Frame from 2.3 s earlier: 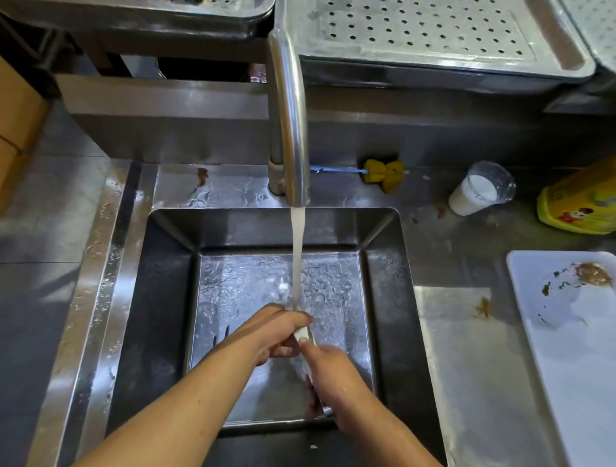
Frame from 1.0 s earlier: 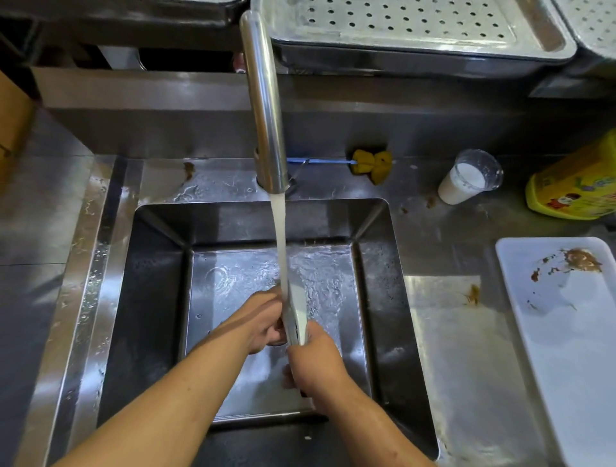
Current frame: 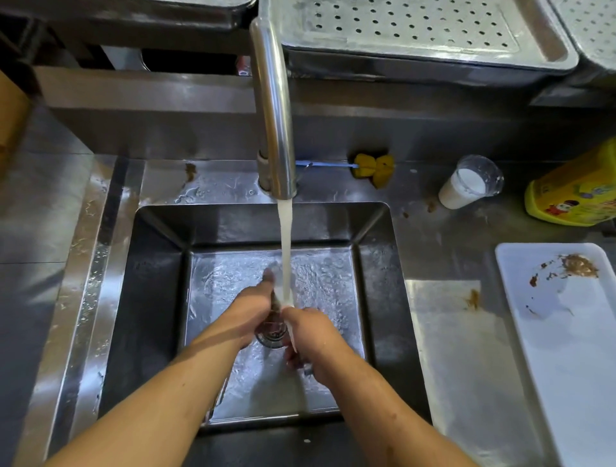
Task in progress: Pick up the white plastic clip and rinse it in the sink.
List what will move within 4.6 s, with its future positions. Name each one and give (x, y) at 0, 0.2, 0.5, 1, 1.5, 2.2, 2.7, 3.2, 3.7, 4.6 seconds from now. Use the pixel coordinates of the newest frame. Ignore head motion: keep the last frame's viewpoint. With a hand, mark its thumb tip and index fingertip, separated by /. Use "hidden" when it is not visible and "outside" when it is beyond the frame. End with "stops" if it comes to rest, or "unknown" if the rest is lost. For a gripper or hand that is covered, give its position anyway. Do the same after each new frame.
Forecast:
white plastic tongs: (283, 310) (277, 296) (263, 285) (255, 281) (257, 283) (272, 287) (269, 295) (269, 276) (264, 270) (275, 268)
metal tongs: (221, 330) (221, 330) (221, 330) (224, 340) (219, 326) (270, 307) (271, 311) (272, 283) (270, 272) (267, 279)
metal tongs: (218, 397) (218, 397) (218, 397) (218, 397) (218, 397) (218, 397) (218, 397) (216, 374) (221, 352) (245, 291)
left hand: (272, 276)/(285, 304) (245, 317)/(237, 345) (230, 368)/(216, 369) (228, 348)/(226, 348) (228, 342)/(227, 345) (269, 308)/(271, 308) (266, 317)/(260, 317) (238, 359)/(227, 353) (231, 356)/(232, 356) (251, 293)/(248, 296)
right hand: (279, 309)/(276, 324) (264, 288)/(265, 303) (255, 279)/(266, 299) (246, 279)/(262, 297) (250, 282)/(265, 298) (261, 291)/(269, 305) (254, 303)/(260, 314) (257, 295)/(274, 293) (256, 288)/(271, 292) (258, 281)/(268, 283)

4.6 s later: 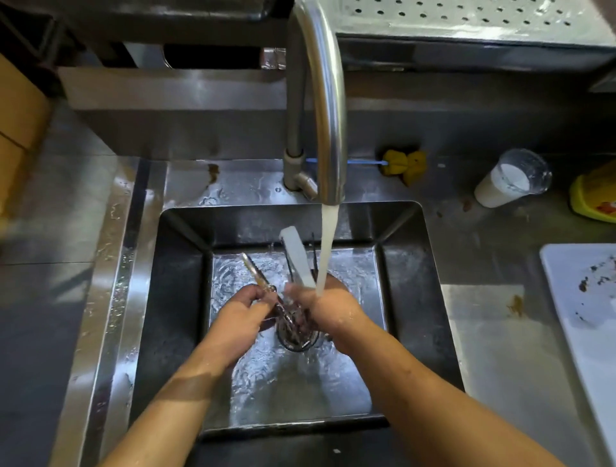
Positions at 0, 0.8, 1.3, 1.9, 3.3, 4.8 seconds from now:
white plastic tongs: (303, 272) (317, 279) (315, 286) (324, 306) (297, 296) (303, 295)
metal tongs: (306, 289) (318, 323) (316, 325) (330, 301) hidden (331, 347)
metal tongs: (272, 297) (315, 301) (310, 283) (327, 298) hidden (344, 353)
left hand: (278, 298)/(275, 301) (319, 287)/(324, 276) (303, 288)/(292, 270) (333, 269)/(332, 276) (298, 271)/(302, 277) (308, 264)/(314, 271)
right hand: (287, 287)/(296, 287) (303, 286)/(308, 291) (304, 282)/(301, 292) (316, 329)/(323, 313) (299, 306)/(300, 295) (298, 318)/(302, 292)

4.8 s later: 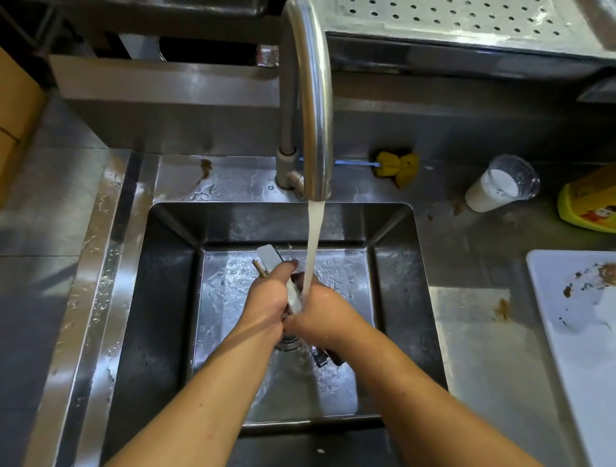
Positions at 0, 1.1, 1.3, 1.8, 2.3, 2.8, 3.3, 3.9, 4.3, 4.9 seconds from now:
white plastic tongs: (292, 294) (286, 276) (278, 278) (290, 300) (273, 299) (279, 300) (300, 272) (304, 292) (291, 308) (305, 315)
metal tongs: (318, 347) (312, 356) (306, 345) (292, 319) (278, 292) (274, 292) (277, 296) (281, 301) (284, 304) (292, 303)
metal tongs: (329, 351) (318, 365) (310, 352) (292, 322) (273, 290) (269, 288) (272, 295) (276, 302) (279, 308) (288, 308)
left hand: (298, 262)/(304, 270) (304, 267)/(274, 262) (304, 273)/(304, 282) (295, 266)/(312, 278) (275, 271)/(284, 283) (277, 270)/(284, 280) (294, 275)/(299, 270) (300, 292)/(308, 274) (300, 314)/(278, 288) (295, 315)/(282, 323)
right hand: (286, 316)/(290, 291) (279, 303)/(282, 296) (287, 312)/(291, 291) (294, 310)/(296, 293) (273, 320)/(281, 311) (280, 285)/(288, 286) (273, 271)/(287, 279) (296, 257)/(277, 271) (303, 258)/(294, 275) (303, 271)/(284, 286)

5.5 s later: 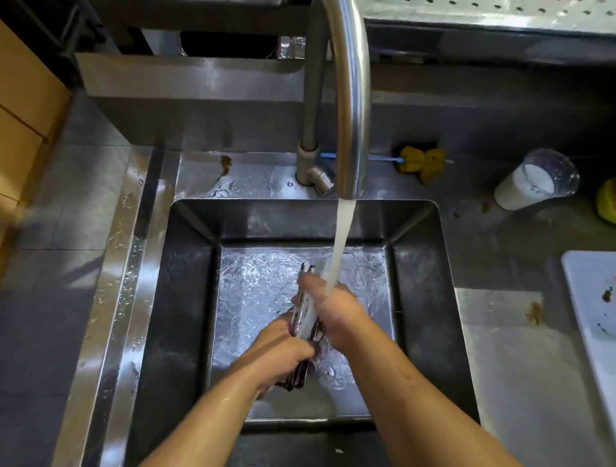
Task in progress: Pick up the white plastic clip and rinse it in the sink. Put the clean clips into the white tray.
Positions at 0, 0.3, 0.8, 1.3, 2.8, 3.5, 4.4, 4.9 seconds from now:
white plastic tongs: (309, 316) (310, 293) (328, 296) hidden (296, 296) (361, 341) (278, 352) (301, 329)
metal tongs: (301, 327) (300, 293) (312, 291) hidden (289, 306) (366, 368) (341, 352) (325, 342)
metal tongs: (295, 327) (296, 290) (307, 288) hidden (283, 301) (359, 361) (335, 346) (321, 336)
left hand: (318, 352)/(324, 327) (314, 322)/(313, 305) (317, 321)/(306, 306) (297, 310)/(297, 301) (310, 334)/(299, 332) (347, 364)/(324, 382) (327, 347)/(316, 347) (326, 293)/(326, 307)
right hand: (296, 278)/(298, 292) (306, 237)/(317, 240) (348, 202)/(344, 200) (313, 336)/(308, 291) (340, 193)/(345, 195) (342, 357)/(335, 359) (257, 395)/(276, 334) (308, 413)/(308, 378)

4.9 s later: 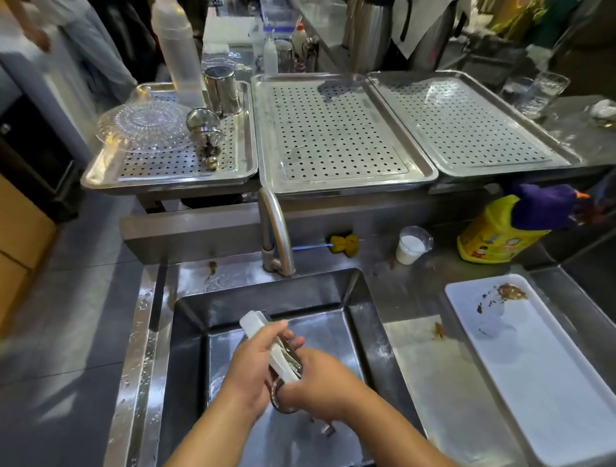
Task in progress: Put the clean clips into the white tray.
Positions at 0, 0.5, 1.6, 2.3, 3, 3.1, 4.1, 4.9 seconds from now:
white plastic tongs: (276, 356) (297, 379) (323, 364) (313, 365) (305, 367) (304, 367) (323, 366) (405, 363)
metal tongs: (292, 361) (328, 390) (369, 384) (358, 385) (349, 387) (348, 388) (366, 385) (460, 377)
metal tongs: (289, 358) (311, 395) (341, 388) (331, 389) (324, 390) (324, 391) (342, 386) (423, 371)
white plastic tray: (532, 361) (532, 361) (501, 364) (479, 360) (467, 361) (466, 361) (466, 368) (466, 368)
left hand: (289, 332)/(290, 340) (313, 361)/(311, 363) (343, 353)/(337, 354) (331, 355)/(327, 356) (323, 356)/(320, 358) (323, 357)/(320, 359) (340, 353)/(339, 356) (422, 354)/(422, 360)
right hand: (286, 402)/(285, 389) (322, 449)/(321, 377) (477, 406)/(478, 362) (444, 408)/(446, 361) (430, 419)/(425, 366) (429, 420)/(424, 366) (350, 409)/(347, 354) (434, 360)/(417, 364)

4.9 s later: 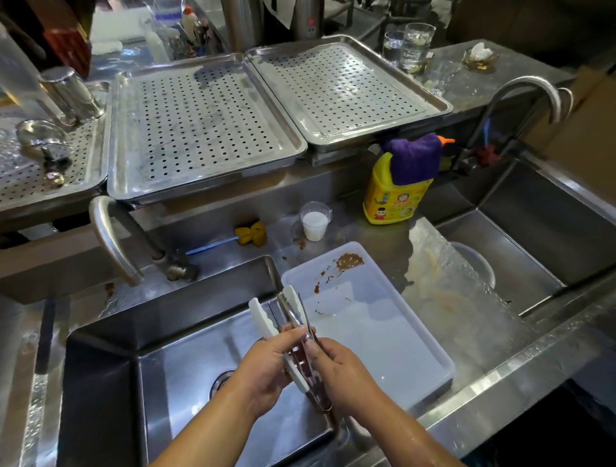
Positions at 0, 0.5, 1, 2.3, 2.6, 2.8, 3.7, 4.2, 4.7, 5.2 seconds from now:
white plastic tongs: (287, 345) (306, 345) (348, 347) (321, 328) (311, 303) (309, 295) (340, 305) (339, 310) (336, 303) (335, 301)
metal tongs: (308, 351) (350, 326) (384, 341) (401, 330) (403, 331) (408, 332) stops
metal tongs: (302, 349) (332, 332) (368, 342) (369, 349) (363, 356) (359, 355) (355, 373) stops
left hand: (305, 332)/(311, 336) (321, 326)/(323, 327) (364, 343)/(353, 340) (309, 327)/(295, 318) (296, 308)/(283, 300) (296, 298)/(284, 295) (326, 304)/(323, 305) (330, 309)/(305, 303) (328, 314)/(311, 305) (326, 320)/(317, 310)
right hand: (309, 336)/(297, 344) (338, 335)/(338, 338) (372, 359)/(374, 357) (382, 360)/(386, 344) (379, 371)/(382, 358) (373, 372)/(380, 365) (352, 332)/(365, 327) (349, 342)/(365, 343) (346, 328)/(360, 327) (348, 324)/(363, 322)

